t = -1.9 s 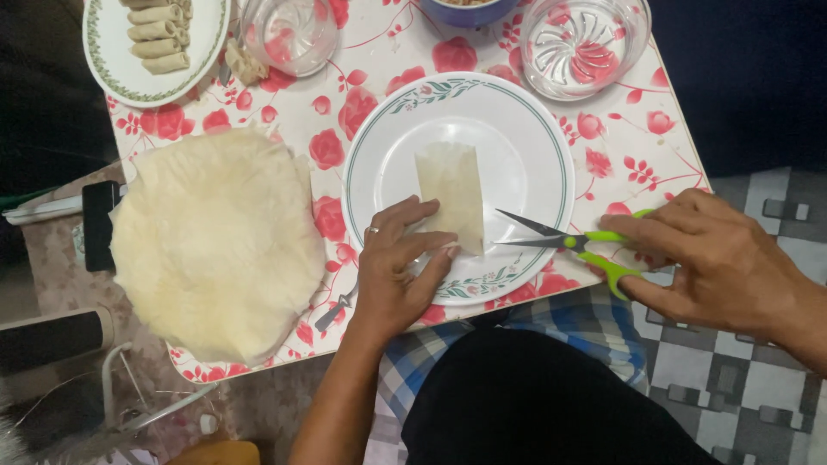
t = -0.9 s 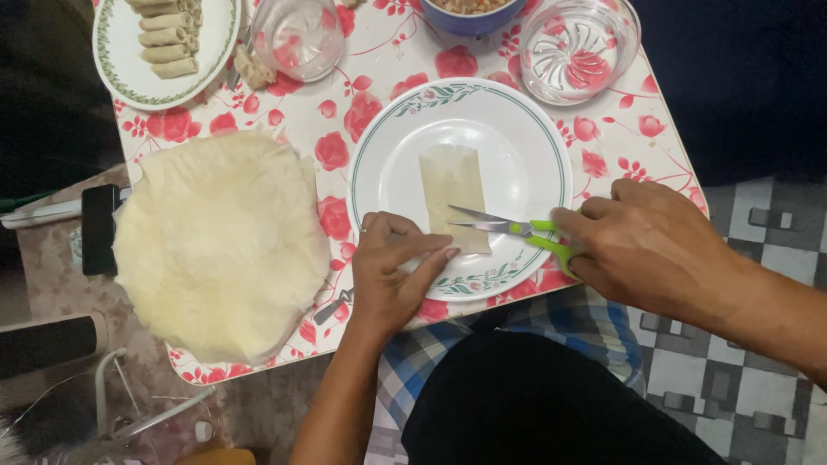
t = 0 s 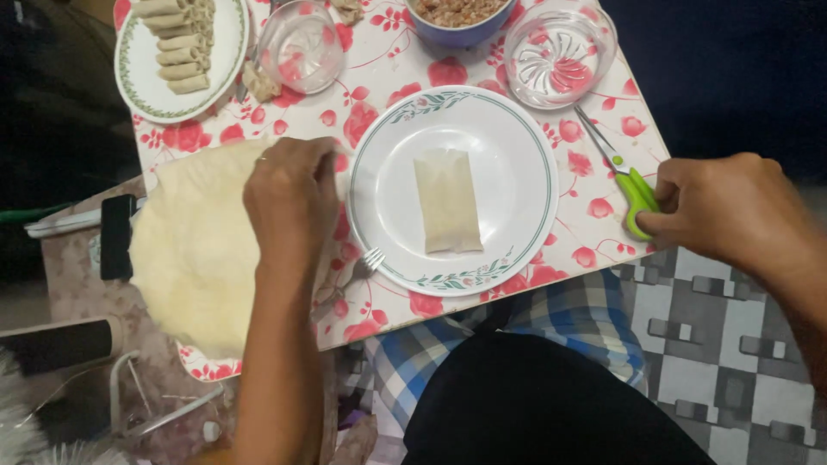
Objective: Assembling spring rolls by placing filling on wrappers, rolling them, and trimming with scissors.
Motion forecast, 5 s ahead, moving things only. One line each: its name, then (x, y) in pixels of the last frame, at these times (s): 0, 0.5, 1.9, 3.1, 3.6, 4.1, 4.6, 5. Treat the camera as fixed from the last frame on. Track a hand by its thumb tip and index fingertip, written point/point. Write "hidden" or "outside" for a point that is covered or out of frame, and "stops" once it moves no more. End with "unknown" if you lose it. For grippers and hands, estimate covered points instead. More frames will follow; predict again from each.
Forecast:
green-handled scissors: (624, 173) (609, 173) hidden (606, 171) stops
left hand: (327, 162)/(336, 152) (319, 202)/(328, 208) (338, 219)/(348, 192) (474, 277)/(455, 236) (473, 278)/(454, 229) (470, 276)/(453, 232) stops
right hand: (646, 224)/(673, 215) (620, 207)/(629, 201) (524, 156)/(517, 123) (435, 235)/(410, 177) (432, 217)/(407, 155) (460, 231)/(434, 162) (459, 255)/(432, 190) (459, 246)/(435, 180)

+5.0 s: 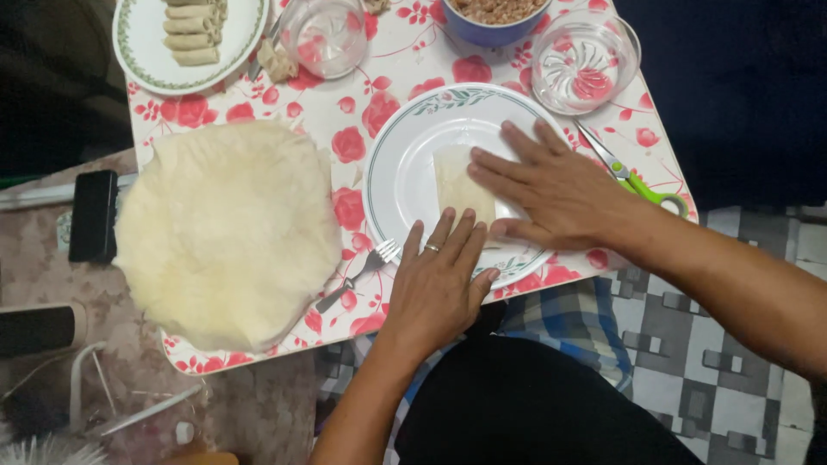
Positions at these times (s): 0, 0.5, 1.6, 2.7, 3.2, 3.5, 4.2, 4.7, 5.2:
left hand: (493, 273)/(482, 230) (495, 275)/(478, 226) (453, 242)/(458, 236) (454, 233)/(459, 218) (454, 232)/(457, 220) (455, 228)/(458, 216) (455, 220)/(459, 213) (455, 216)/(464, 208) (456, 212)/(466, 207)
right hand: (489, 239)/(463, 174) (491, 262)/(480, 228) (484, 243)/(485, 235) (486, 216)/(482, 208) (492, 227)/(485, 217) (490, 222)/(486, 216) (494, 223)/(488, 206) stops

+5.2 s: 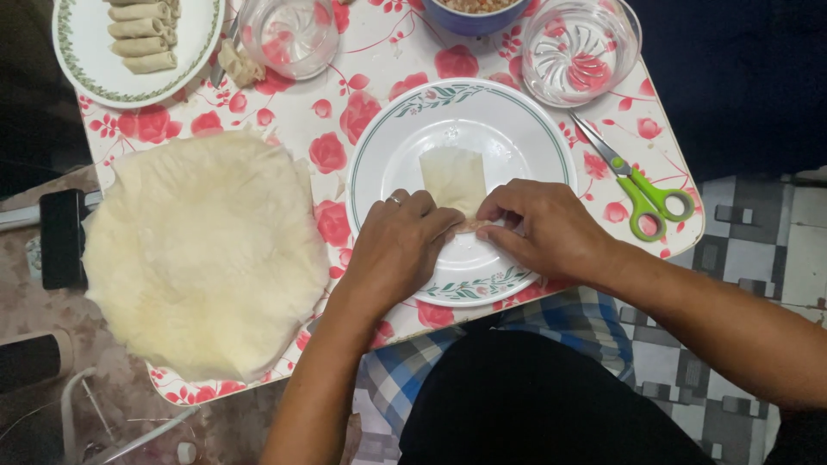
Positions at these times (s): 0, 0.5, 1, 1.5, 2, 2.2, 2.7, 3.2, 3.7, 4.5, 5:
left hand: (447, 226)/(457, 218) (446, 223)/(450, 216) (433, 225)/(446, 209) (436, 224)/(446, 215) (441, 221)/(450, 213) (438, 219)/(447, 213) (441, 224)/(445, 209) (440, 210)/(442, 204) (439, 204)/(447, 199) (445, 200)/(451, 193) (445, 198)/(443, 189)
right hand: (489, 228)/(481, 218) (488, 217)/(482, 212) (485, 211)/(478, 205) (481, 220)/(474, 207) (482, 221)/(480, 207) (473, 222)/(467, 208) (469, 217)/(465, 208) (470, 208)/(469, 200) (472, 209)/(472, 196) (490, 203)/(484, 177) (471, 197)/(471, 189)

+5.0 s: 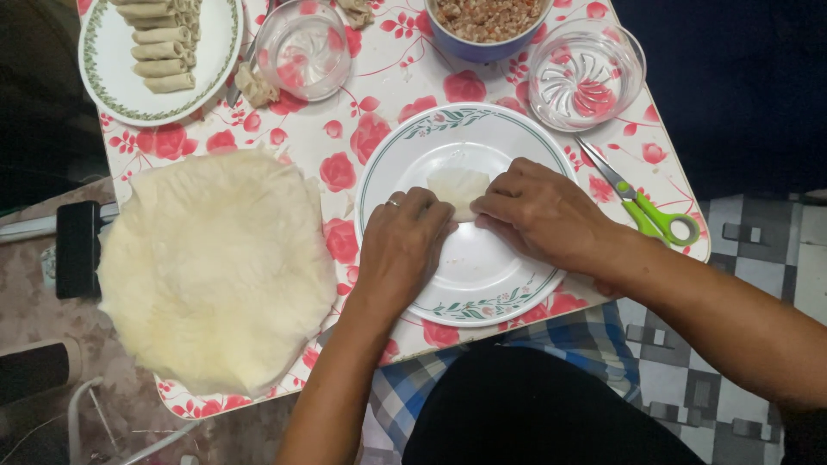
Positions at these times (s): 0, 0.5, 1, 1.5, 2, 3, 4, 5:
spring roll wrapper with filling: (460, 199) (461, 196) (460, 193) (456, 191) (459, 184) (453, 179) (461, 240) (471, 303)
left hand: (451, 219)/(450, 210) (452, 216)/(455, 203) (450, 208)/(453, 201) (448, 202)/(448, 192) (447, 193)/(450, 185) (452, 190)/(448, 176) (468, 244)/(473, 220) (467, 310)/(461, 282)
right hand: (478, 218)/(477, 210) (477, 212)/(477, 199) (474, 214)/(475, 202) (470, 204)/(477, 194) (472, 191)/(476, 182) (463, 183)/(470, 172) (469, 228)/(473, 235) (476, 312)/(467, 295)

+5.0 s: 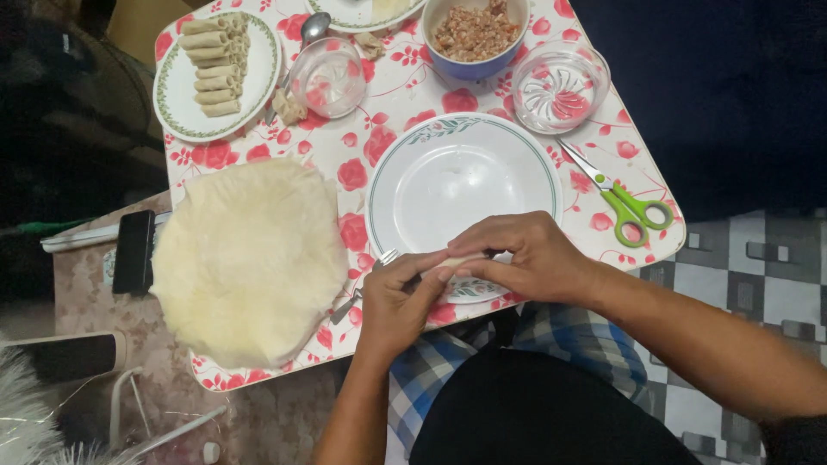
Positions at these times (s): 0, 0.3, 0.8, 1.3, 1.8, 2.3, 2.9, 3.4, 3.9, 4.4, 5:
spring roll wrapper with filling: (455, 265) (453, 266) (453, 268) (458, 270) (455, 274) (459, 273) (458, 276) (461, 280) (461, 282) (461, 292) (454, 289)
left hand: (452, 273)/(447, 251) (451, 279)/(445, 255) (453, 280)/(447, 258) (459, 278)/(453, 260) (455, 283)/(452, 265) (461, 281)/(454, 263) (460, 285)/(453, 265) (472, 307)/(446, 261) (465, 307)/(424, 248) (475, 300)/(461, 277) (461, 292)/(456, 273)
right hand: (457, 269)/(449, 255) (463, 283)/(454, 247) (468, 271)/(462, 237) (474, 267)/(486, 250) (473, 272)/(482, 261) (476, 273)/(487, 260) (487, 287)/(482, 238) (477, 282)/(471, 271) (477, 286)/(476, 277) (478, 297)/(480, 283) (467, 302)/(473, 278)

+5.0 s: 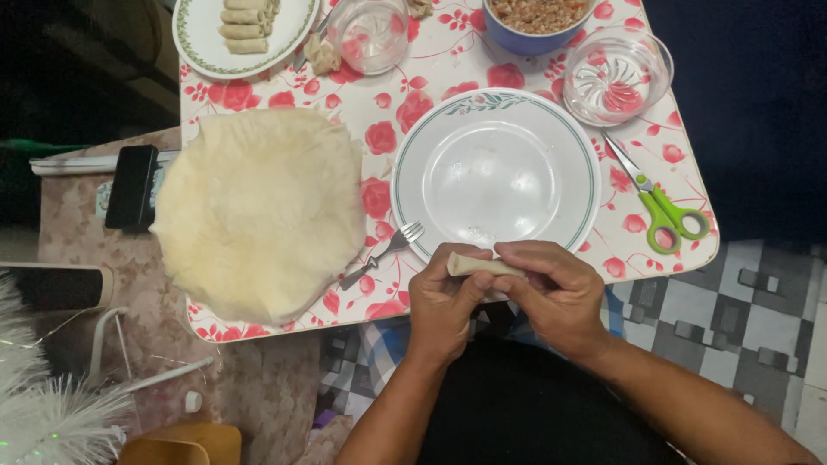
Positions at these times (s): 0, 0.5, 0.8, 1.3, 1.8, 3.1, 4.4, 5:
green-handled scissors: (649, 190) (649, 190) (649, 190) (649, 190) (654, 200) (706, 290) (566, 313) (563, 318)
spring roll wrapper with filling: (482, 267) (477, 257) (483, 250) (491, 266) (503, 267) (500, 264) (508, 300) (502, 309)
left hand: (491, 271)/(486, 252) (489, 261)/(489, 243) (496, 259)/(496, 249) (497, 267)/(501, 247) (508, 270)/(515, 254) (502, 274)/(509, 258) (515, 303)/(524, 298) (512, 309)/(525, 308)
right hand: (494, 282)/(504, 259) (496, 278)/(501, 261) (528, 257)/(527, 233) (672, 245)/(689, 229) (681, 246)/(707, 229) (706, 348)/(699, 298) (597, 378)/(564, 327) (600, 375)/(567, 331)

